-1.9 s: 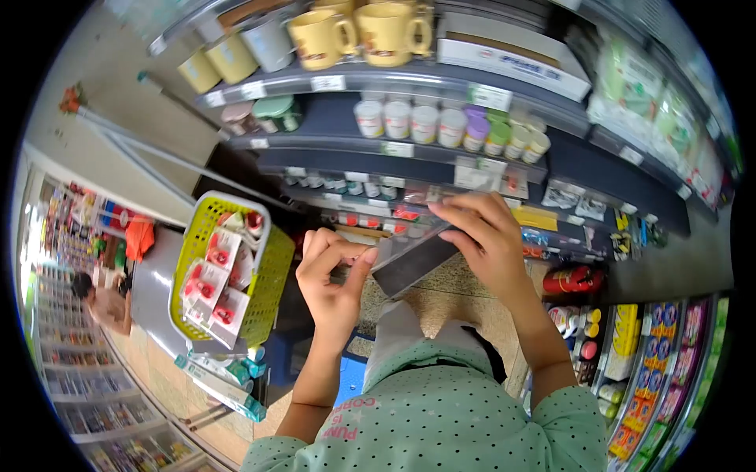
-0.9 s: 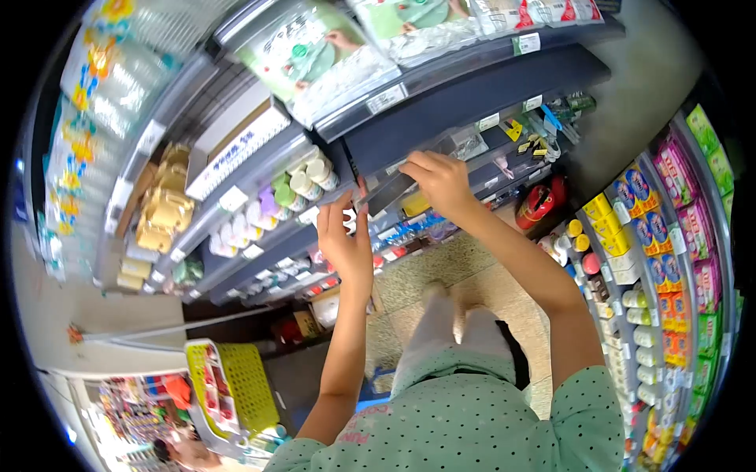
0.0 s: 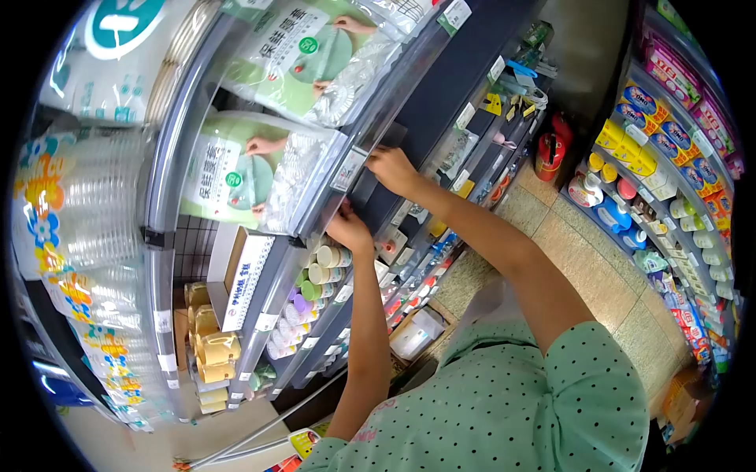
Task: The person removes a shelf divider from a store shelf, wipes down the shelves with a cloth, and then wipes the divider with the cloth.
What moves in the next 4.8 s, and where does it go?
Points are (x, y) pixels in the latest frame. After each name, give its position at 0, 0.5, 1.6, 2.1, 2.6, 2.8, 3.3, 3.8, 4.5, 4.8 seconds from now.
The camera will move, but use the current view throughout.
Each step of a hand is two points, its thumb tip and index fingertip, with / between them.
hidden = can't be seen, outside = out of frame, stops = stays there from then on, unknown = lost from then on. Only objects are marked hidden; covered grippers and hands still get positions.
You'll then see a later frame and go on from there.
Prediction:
clear shelf divider with dark gray base: (370, 177) (362, 190) (377, 184) (380, 184) (361, 234) (361, 234) hidden hidden hidden hidden
left hand: (341, 201)/(340, 198) (332, 201)/(331, 194) (373, 206)/(364, 195) (376, 206)/(363, 193) (391, 262)/(381, 254) (375, 295)/(361, 289) (336, 397)/(325, 397) outside outside outside
right hand: (372, 168)/(363, 161) (363, 162)/(357, 159) (396, 158)/(381, 142) (399, 165)/(385, 149) (400, 250)/(380, 245) (386, 283)/(366, 278) (340, 389)/(325, 388) (330, 467)/(320, 469) outside outside

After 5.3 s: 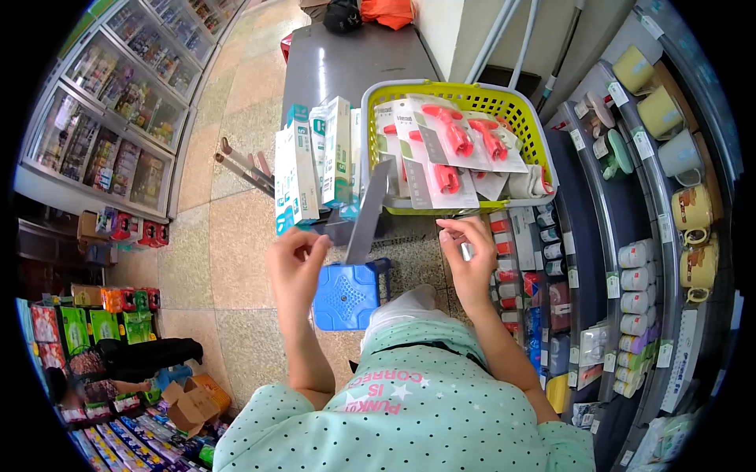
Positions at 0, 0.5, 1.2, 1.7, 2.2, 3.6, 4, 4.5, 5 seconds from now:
clear shelf divider with dark gray base: (369, 212) (448, 183) (509, 179) (543, 175) (558, 179) (565, 182) (546, 181) (548, 176) (551, 187)
white cloth with red trim: (529, 182) (530, 183) (532, 179) (614, 227) (602, 233) (545, 271) (568, 245) (525, 217) (529, 235)
left hand: (326, 238)/(326, 244) (395, 209)/(396, 216) (473, 194)/(467, 199) (522, 184)/(517, 185) (547, 206)/(542, 193) (545, 268)/(560, 241) (525, 210)/(520, 199) (522, 198)/(519, 195) (520, 192)/(519, 190)
right hand: (444, 235)/(441, 223) (542, 194)/(554, 179) (546, 182)/(556, 167) (638, 241)/(651, 239) (627, 249)/(640, 246) (558, 275)/(571, 247) (576, 254)/(588, 232) (542, 220)/(536, 202) (546, 238)/(536, 227)

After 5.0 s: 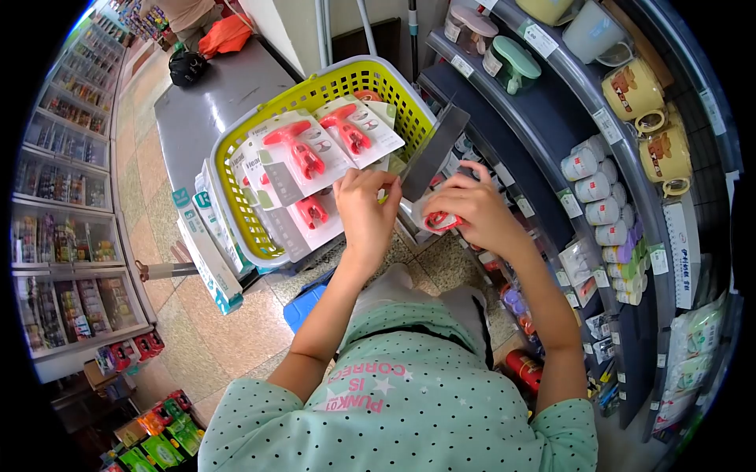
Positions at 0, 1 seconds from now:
white cloth with red trim: (438, 210) (438, 175)
right hand: (451, 215)/(431, 213) (446, 186)/(431, 177)

